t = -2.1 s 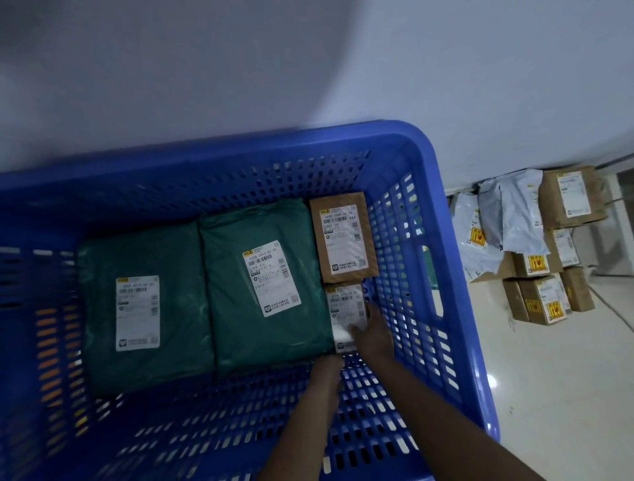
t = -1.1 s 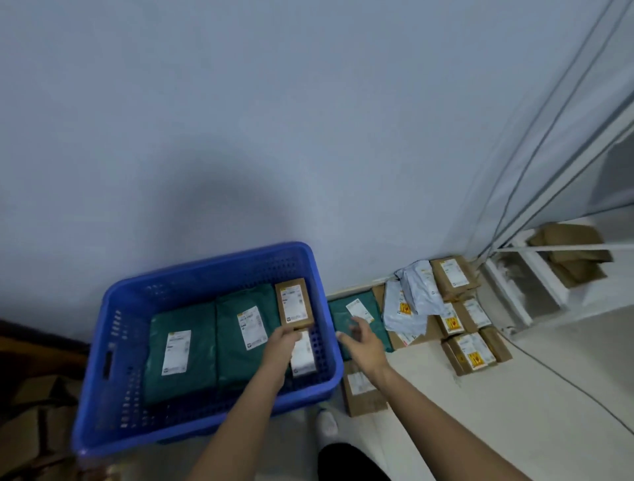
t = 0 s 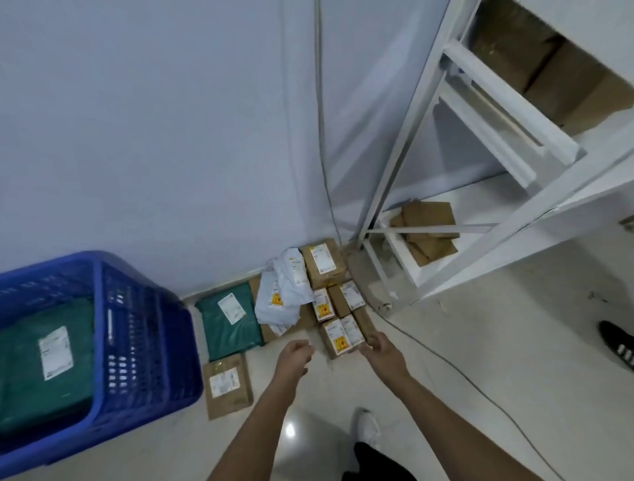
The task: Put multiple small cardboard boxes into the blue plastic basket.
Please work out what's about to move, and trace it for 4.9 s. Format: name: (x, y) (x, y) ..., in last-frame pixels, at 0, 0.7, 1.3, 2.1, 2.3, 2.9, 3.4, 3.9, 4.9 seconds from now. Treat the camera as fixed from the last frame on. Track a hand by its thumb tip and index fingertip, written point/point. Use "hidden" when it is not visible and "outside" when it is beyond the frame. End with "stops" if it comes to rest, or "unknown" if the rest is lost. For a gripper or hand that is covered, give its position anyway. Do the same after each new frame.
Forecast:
small cardboard box with yellow fragile sticker: (336, 337) (336, 337) (347, 329) (257, 327) (151, 389) outside outside (71, 370) (112, 368)
left hand: (313, 349)/(311, 344) (332, 344)/(330, 338) (347, 339)/(344, 331) (242, 368)/(236, 341) (121, 456)/(116, 415) outside outside (50, 399)/(63, 378) (93, 397)/(103, 383)
right hand: (357, 344)/(364, 335) (353, 336)/(356, 328) (357, 335)/(357, 328) (274, 339)/(280, 319) (166, 414)/(179, 376) outside outside (72, 377)/(86, 358) (121, 367)/(126, 360)

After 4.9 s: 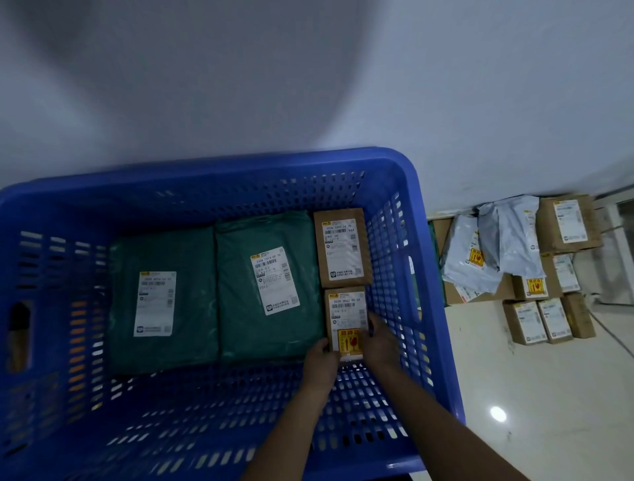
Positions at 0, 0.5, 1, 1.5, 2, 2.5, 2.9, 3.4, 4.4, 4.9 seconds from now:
small cardboard box with yellow fragile sticker: (533, 283) (533, 283) (533, 283) (533, 283) (533, 283) (533, 283) (533, 283) (533, 283) (591, 311) outside
left hand: (336, 359)/(341, 341) (337, 359)/(343, 350) (321, 364)/(324, 359) (426, 330)/(420, 296) outside outside outside outside (604, 340)/(595, 333) outside
right hand: (365, 327)/(361, 314) (364, 325)/(358, 316) (365, 337)/(373, 319) (489, 352)/(492, 312) outside outside outside outside (609, 331)/(607, 322) outside

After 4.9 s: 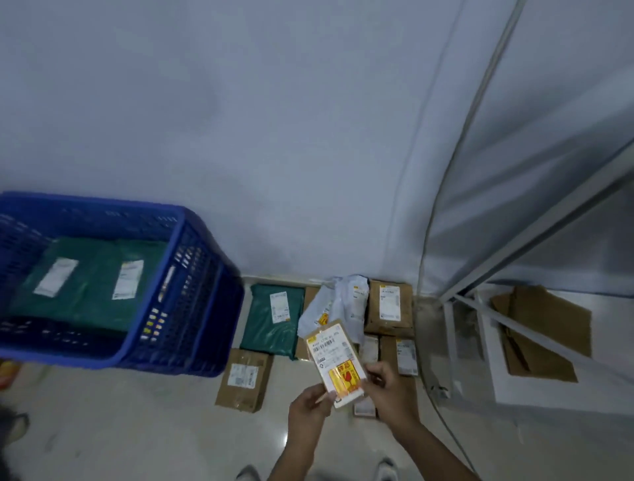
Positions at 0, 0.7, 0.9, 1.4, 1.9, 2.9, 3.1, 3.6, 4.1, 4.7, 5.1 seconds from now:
small cardboard box with yellow fragile sticker: (337, 363) (53, 369) (19, 339) (101, 300) (144, 308) (137, 310) stops
larger taped SF Express cardboard box: (244, 379) (244, 379) (244, 379) (244, 379) (244, 379) (244, 379) (244, 379) (244, 379) (244, 375) (261, 384) (284, 307)
left hand: (336, 394)/(335, 391) outside/(2, 405) outside (74, 311)/(71, 311) (120, 325)/(132, 319) (95, 269)/(108, 258) (119, 252)/(130, 241) (212, 373)/(217, 367) (221, 380)/(222, 379) (229, 388)/(232, 377) (223, 321)/(227, 299)
right hand: (361, 385)/(363, 377) (57, 399)/(81, 376) (14, 364)/(42, 336) (103, 316)/(117, 304) (144, 321)/(147, 309) (117, 274)/(137, 261) (175, 291)/(193, 279) (251, 376)/(265, 369) (255, 381)/(269, 373) (261, 385)/(272, 380) (275, 321)/(295, 308)

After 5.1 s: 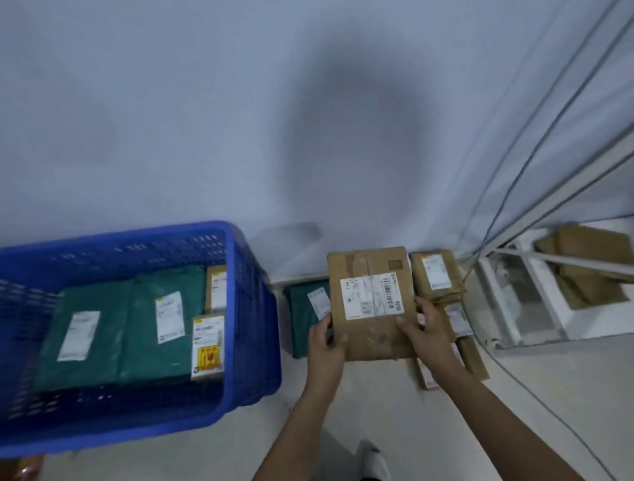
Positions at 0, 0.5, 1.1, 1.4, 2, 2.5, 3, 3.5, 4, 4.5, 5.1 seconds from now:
small cardboard box with yellow fragile sticker: (208, 346) (208, 346) (208, 346) (208, 346) (208, 346) (190, 340) (180, 353) (163, 339) (133, 332) (99, 332) outside
larger taped SF Express cardboard box: (372, 303) (194, 275) (149, 285) (193, 279) (182, 276) (170, 286) (200, 288) (206, 283) stops
left hand: (344, 334)/(335, 309) (144, 324)/(139, 293) (102, 314)/(108, 293) (155, 301)/(156, 283) (150, 301)/(144, 282) (149, 314)/(145, 307) (177, 311)/(167, 299) (186, 304)/(177, 302) (183, 306)/(176, 305) (178, 311)/(178, 306) (172, 305)/(169, 301)
right hand: (396, 319)/(406, 300) (219, 302)/(223, 262) (152, 303)/(172, 274) (202, 293)/(217, 269) (193, 291)/(209, 273) (175, 365)/(222, 329) (179, 389)/(230, 349) (178, 378)/(226, 336) (172, 373)/(225, 333) (172, 371)/(224, 335) (177, 336)/(230, 321)

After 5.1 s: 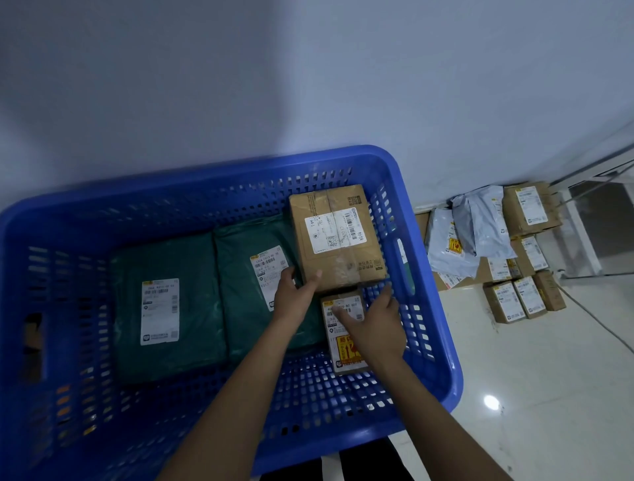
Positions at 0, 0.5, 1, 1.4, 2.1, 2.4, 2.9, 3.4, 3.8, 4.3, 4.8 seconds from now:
small cardboard box with yellow fragile sticker: (346, 332) (346, 332) (346, 332) (346, 332) (346, 332) (346, 332) (346, 332) (346, 332) (339, 311) stops
larger taped SF Express cardboard box: (337, 237) (322, 230) (298, 262) (270, 306) (307, 317) (251, 268) (319, 227) (325, 228) (327, 231) stops
left hand: (319, 268)/(294, 261) (290, 273)/(285, 248) (235, 304)/(241, 283) (248, 312)/(243, 323) (247, 377)/(221, 262) (234, 317)/(220, 275) (295, 252)/(285, 246) (305, 248)/(289, 246) (300, 259)/(272, 252) (292, 288)/(276, 275) (350, 191)/(338, 171)
right hand: (334, 306)/(390, 281) (339, 281)/(370, 266) (271, 332)/(329, 288) (332, 333)/(349, 257) (358, 323)/(316, 250) (329, 248)/(341, 221) (352, 250)/(374, 236) (355, 255)/(385, 234) (317, 344)/(363, 284) (313, 331)/(368, 281) (438, 228)/(463, 198)

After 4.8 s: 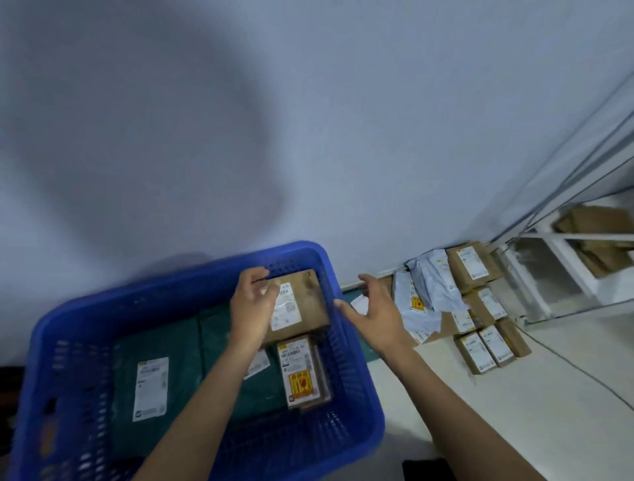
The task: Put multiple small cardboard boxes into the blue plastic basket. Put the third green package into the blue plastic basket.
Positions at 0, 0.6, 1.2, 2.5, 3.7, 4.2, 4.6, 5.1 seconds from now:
green plastic mailer package: (359, 322) (359, 322) (373, 317) (383, 326) (552, 283) outside outside outside
left hand: (275, 282)/(268, 270) (425, 300)/(423, 301) (366, 340)/(360, 339) (374, 366)/(363, 353) (527, 432)/(501, 387) unknown
right hand: (337, 300)/(359, 276) (470, 297)/(465, 294) (407, 337)/(405, 334) (408, 334)/(414, 328) outside/(609, 292) outside outside/(217, 463) outside/(73, 354)

